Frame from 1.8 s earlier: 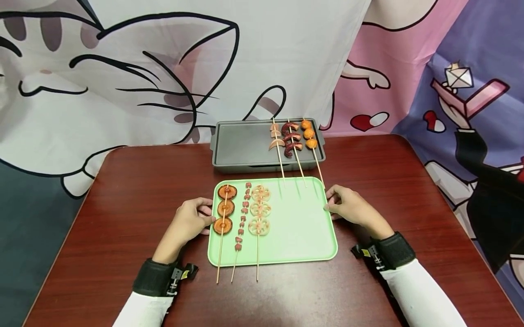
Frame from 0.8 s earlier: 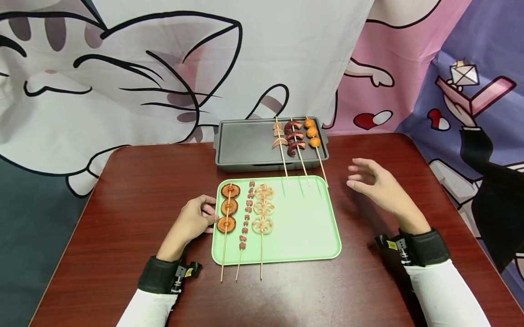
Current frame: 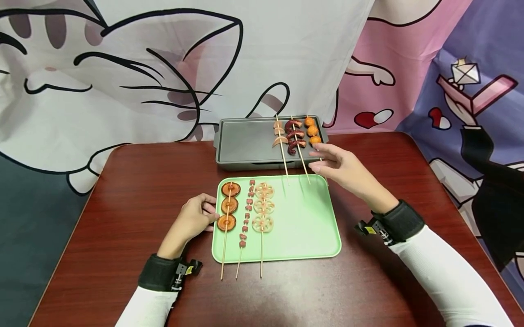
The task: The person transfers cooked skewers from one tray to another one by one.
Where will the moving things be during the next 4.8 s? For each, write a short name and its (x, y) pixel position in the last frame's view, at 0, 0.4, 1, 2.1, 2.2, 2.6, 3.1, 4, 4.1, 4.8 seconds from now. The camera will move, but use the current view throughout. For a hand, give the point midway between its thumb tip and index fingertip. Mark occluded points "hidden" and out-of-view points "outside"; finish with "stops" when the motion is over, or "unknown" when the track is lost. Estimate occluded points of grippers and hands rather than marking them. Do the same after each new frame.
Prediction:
shrimp skewer: (281, 141) (281, 141) (281, 141) (277, 140) (275, 141) (267, 143) (268, 153) (282, 189) (282, 194) (285, 209)
right hand: (307, 155) (287, 160) (278, 168) (277, 169) (275, 170) (272, 177) (273, 194) (284, 234) (285, 239) (288, 252)

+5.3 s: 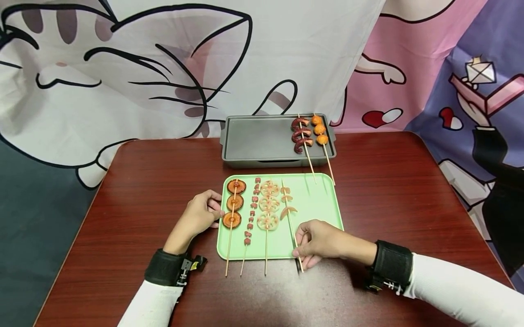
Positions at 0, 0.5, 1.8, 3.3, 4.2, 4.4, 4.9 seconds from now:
right hand: (289, 252) (287, 250) (290, 205) (305, 166) (303, 167) (302, 167) (301, 173)

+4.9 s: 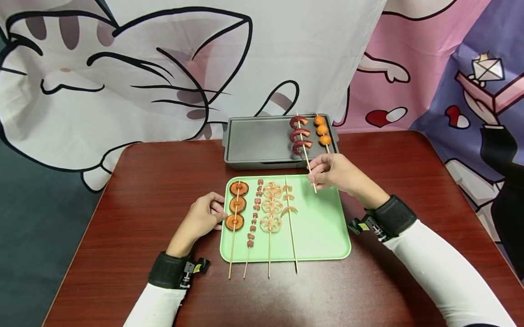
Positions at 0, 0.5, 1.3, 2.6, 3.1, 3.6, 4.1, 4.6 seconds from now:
dark red octopus tentacle skewer: (303, 144) (300, 157) (307, 173) (313, 208) (312, 210) (308, 212) stops
right hand: (304, 175) (304, 190) (307, 214) (312, 250) (312, 251) (309, 252) (308, 252) (309, 246)

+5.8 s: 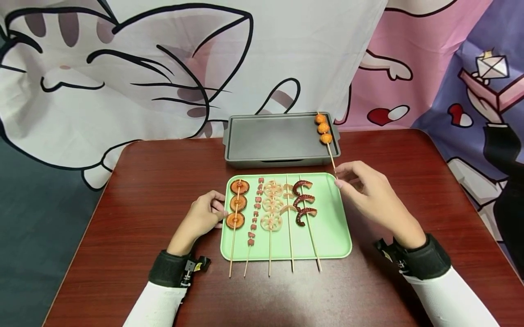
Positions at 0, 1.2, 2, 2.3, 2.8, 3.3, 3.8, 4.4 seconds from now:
orange fish ball skewer: (327, 138) (327, 138) (326, 139) (327, 139) (328, 135) (331, 139) (330, 150) (337, 165)
right hand: (330, 178) (334, 161) (325, 169) (326, 169) (326, 170) (326, 177) (327, 191) (330, 210)

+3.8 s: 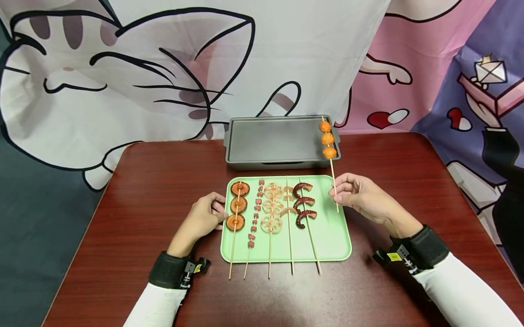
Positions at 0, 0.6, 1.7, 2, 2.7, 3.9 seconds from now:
orange fish ball skewer: (330, 153) (337, 167) (336, 198) (334, 206) (330, 213) (329, 213)
right hand: (327, 193) (330, 212) (335, 245) (336, 254) (334, 257) (338, 228)

